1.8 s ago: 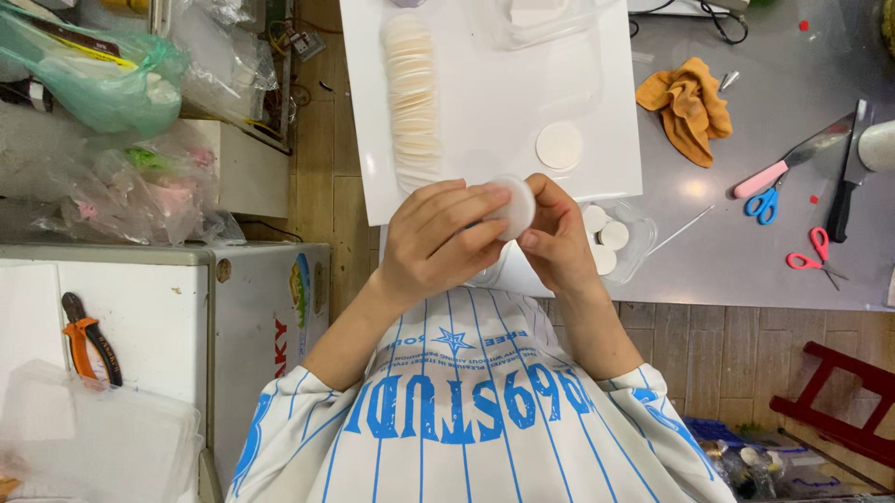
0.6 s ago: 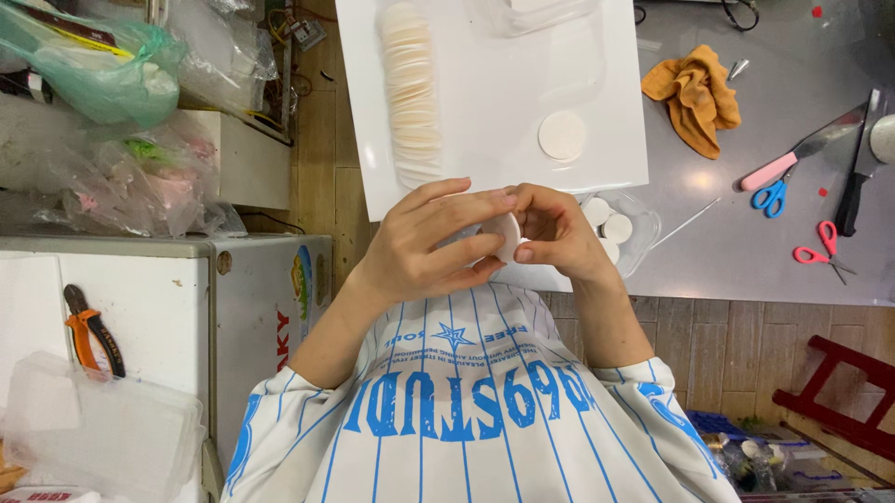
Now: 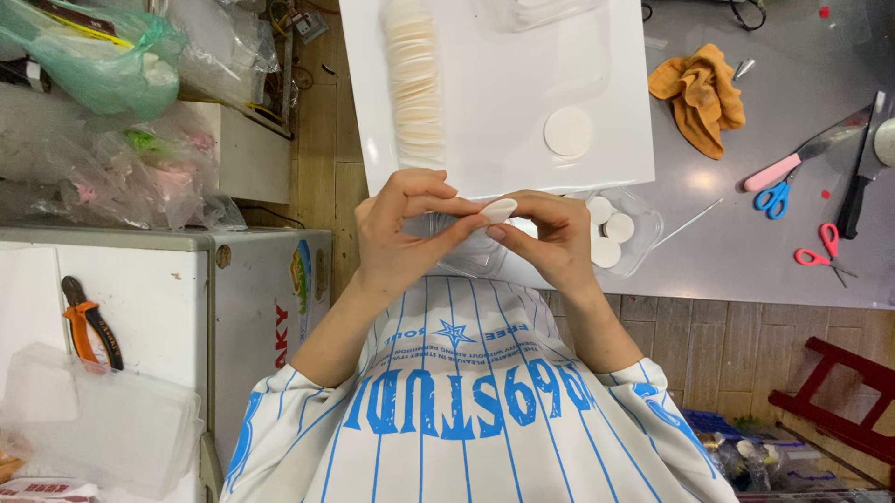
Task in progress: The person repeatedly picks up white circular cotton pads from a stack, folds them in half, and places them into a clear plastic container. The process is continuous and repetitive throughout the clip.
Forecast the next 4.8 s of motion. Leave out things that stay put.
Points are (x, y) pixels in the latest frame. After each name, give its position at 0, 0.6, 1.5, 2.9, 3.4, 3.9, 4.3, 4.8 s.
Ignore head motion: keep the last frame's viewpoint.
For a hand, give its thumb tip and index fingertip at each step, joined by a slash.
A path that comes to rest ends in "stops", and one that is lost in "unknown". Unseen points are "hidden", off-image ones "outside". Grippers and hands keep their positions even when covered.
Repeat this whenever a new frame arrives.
thin white round pad: (498, 210) (473, 211) (460, 217) (481, 66) stops
thin white round pad: (568, 131) (568, 131) (568, 131) (554, 179) (549, 178) (527, 195) (533, 208) (531, 210)
left hand: (482, 214)/(454, 191) (465, 207)/(462, 203) (446, 217)/(406, 218) (440, 240)/(425, 228) (530, 232)/(527, 206) (526, 218)/(521, 184) (535, 231)/(518, 204) (531, 241)/(509, 208)
right hand: (493, 233)/(491, 213) (473, 220)/(475, 211) (484, 221)/(491, 213) (547, 218)/(549, 169) (553, 184)/(555, 155) (539, 184)/(550, 183) (570, 193)/(538, 194) (568, 204)/(541, 198)

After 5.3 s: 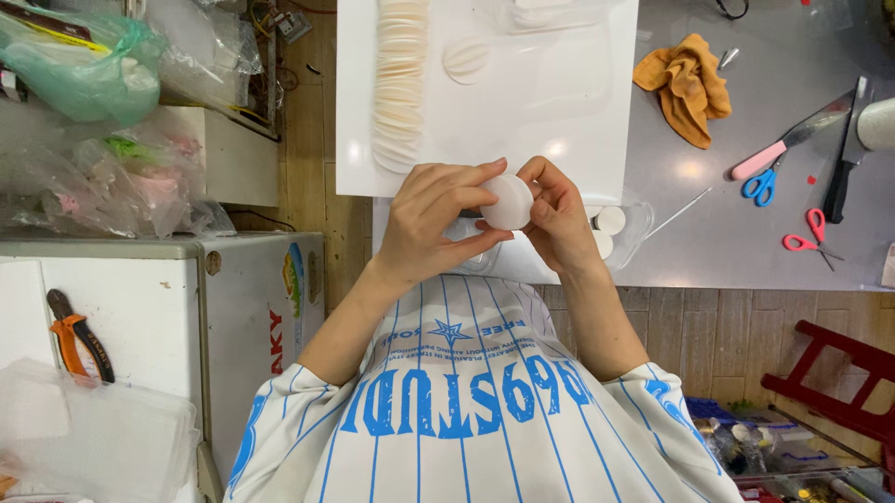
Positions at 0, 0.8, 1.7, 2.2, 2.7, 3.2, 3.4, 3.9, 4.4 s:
thin white round pad: (506, 203) (502, 219) (504, 227) (484, 194) (481, 186) (464, 208) (455, 207) (460, 205) (498, 109)
left hand: (511, 233)/(489, 199) (511, 249)/(490, 216) (505, 248)/(494, 234) (479, 211)/(458, 182) (467, 194)/(447, 177) (446, 211)/(456, 208) (448, 207)/(434, 205) (439, 202)/(411, 212) (426, 214)/(410, 200)
right hand: (542, 207)/(522, 191) (551, 224)/(508, 194) (521, 246)/(503, 203) (489, 211)/(489, 190) (483, 195)/(484, 189) (461, 218)/(466, 206) (459, 211)/(465, 204) (474, 206)/(480, 200) (515, 93)/(524, 85)

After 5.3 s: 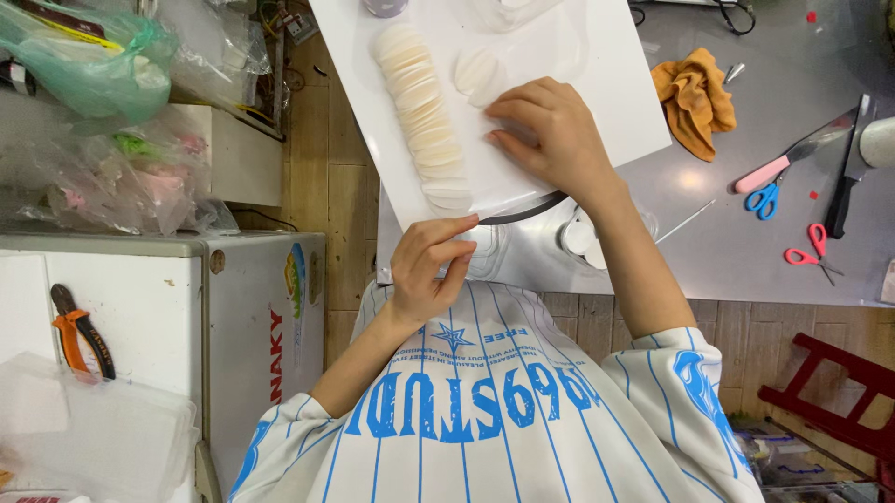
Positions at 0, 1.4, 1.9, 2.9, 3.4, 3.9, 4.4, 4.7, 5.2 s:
thin white round pad: (488, 89) (476, 64) stops
thin white round pad: hidden (556, 189) (543, 203) (545, 190) (544, 191) (540, 193) (515, 231) (508, 225) (505, 225)
row of folded white pads: (422, 116) (422, 116) (422, 116) (404, 70) (405, 66) (407, 76) stops
left hand: (470, 245)/(468, 245) (545, 224)/(536, 195) (427, 220)/(441, 209) (389, 148)/(403, 102) (420, 145)/(401, 95) (444, 176)/(433, 153) (514, 245)/(492, 238) (508, 246)/(497, 228) (506, 246)/(494, 230)
right hand: (495, 137)/(495, 116) (559, 193)/(577, 191) (542, 209)/(557, 207) (542, 192)/(555, 191) (541, 193)/(555, 192) (534, 194)/(552, 193) (550, 238)/(512, 220) (534, 246)/(513, 216) (528, 246)/(515, 211)

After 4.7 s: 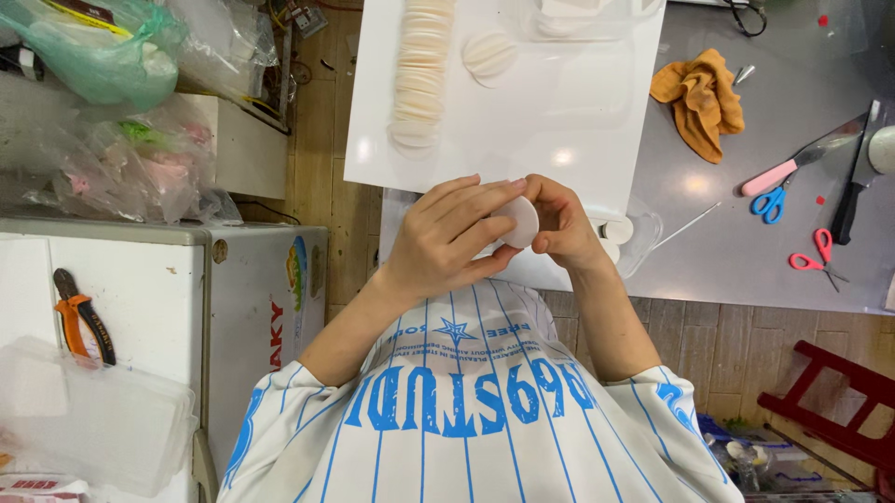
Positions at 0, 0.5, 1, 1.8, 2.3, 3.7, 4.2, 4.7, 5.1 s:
thin white round pad: (516, 222) (513, 222) (493, 192) (486, 210) (482, 208) (496, 68) (485, 53) (478, 49) (474, 55)
left hand: (515, 243)/(504, 224) (513, 243)/(502, 227) (476, 199)/(455, 181) (461, 213)/(473, 198) (461, 208)/(446, 210) (474, 117)/(489, 58) (448, 154)/(430, 70) (447, 148)/(430, 82) (441, 150)/(428, 89)
right hand: (540, 244)/(520, 213) (534, 244)/(522, 208) (496, 208)/(496, 193) (477, 218)/(484, 211) (490, 213)/(492, 202) (502, 99)/(496, 37) (514, 81)/(491, 10) (505, 72)/(479, 9) (496, 85)/(474, 7)

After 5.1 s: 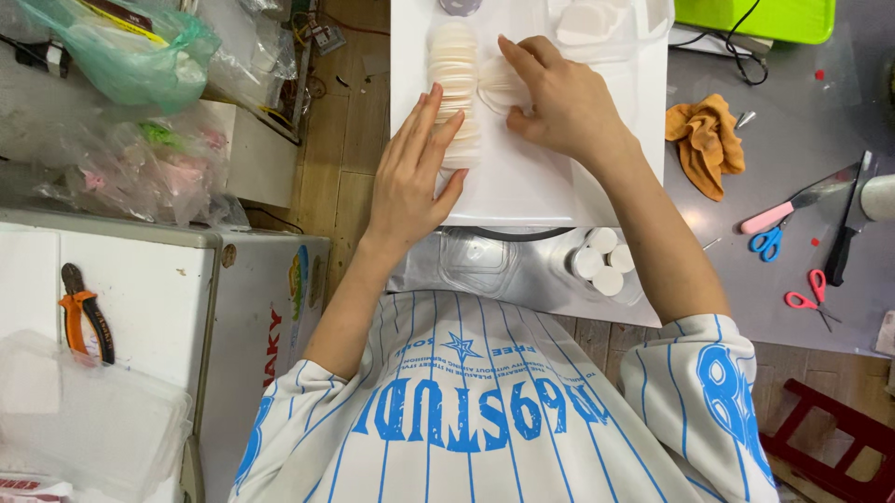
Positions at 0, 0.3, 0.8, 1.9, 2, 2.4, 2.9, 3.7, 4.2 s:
thin white round pad: (501, 84) (502, 86) (464, 171) hidden hidden hidden hidden hidden hidden
stack of white round pads: hidden hidden hidden hidden hidden hidden (626, 231) (616, 228) (693, 242)
row of folded white pads: (454, 95) (453, 94) (456, 91) (465, 98) (466, 97) (465, 102) (460, 112) stops
glossy white square board: (529, 96) (529, 96) (529, 96) (529, 96) (529, 96) (529, 96) (558, 100) (550, 107) (549, 107)
left hand: (464, 170)/(458, 112) (458, 169)/(452, 121) (438, 157)/(440, 125) (454, 151)/(459, 67) (453, 148)/(462, 66) (476, 181)/(472, 103) (510, 260)/(523, 243) (508, 259)/(527, 241) (503, 261)/(521, 249)
right hand: (519, 113)/(505, 40) (517, 84)/(514, 70) (477, 173)/(478, 157) (538, 113)/(513, 62) (537, 114)/(515, 62) (634, 204)/(631, 144) (622, 240)/(635, 238) (597, 232)/(623, 228) (676, 230)/(701, 232)

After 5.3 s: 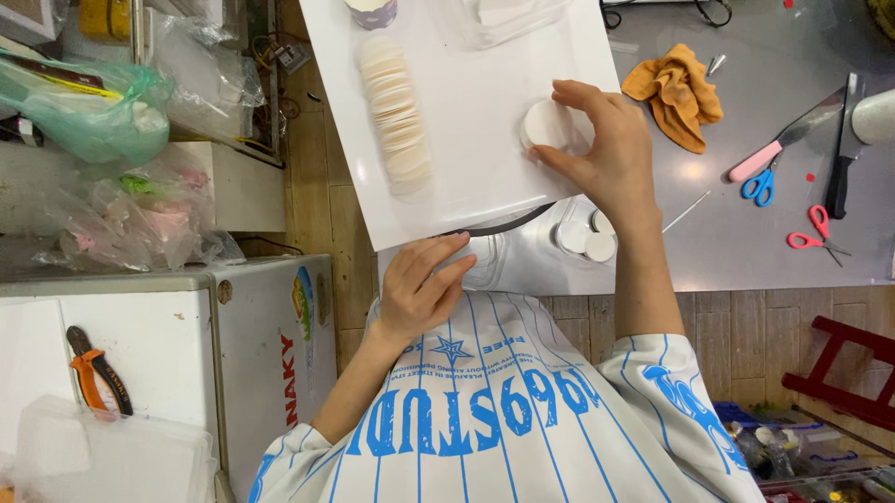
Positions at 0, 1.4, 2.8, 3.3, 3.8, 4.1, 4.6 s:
thin white round pad: hidden (476, 215) (437, 233) (423, 229) (411, 199) (404, 195) (404, 195)
left hand: (456, 270)/(469, 257) (460, 225)/(439, 212) (431, 231)/(397, 245) (404, 229)/(401, 235) (426, 218)/(402, 208) (425, 203)/(377, 163) (414, 224)/(360, 148)
right hand: (534, 152)/(561, 88) (483, 230)/(484, 208) (447, 235)/(451, 227) (438, 227)/(441, 218) (431, 188)/(439, 182) (440, 192)/(438, 149) (472, 194)/(492, 123)

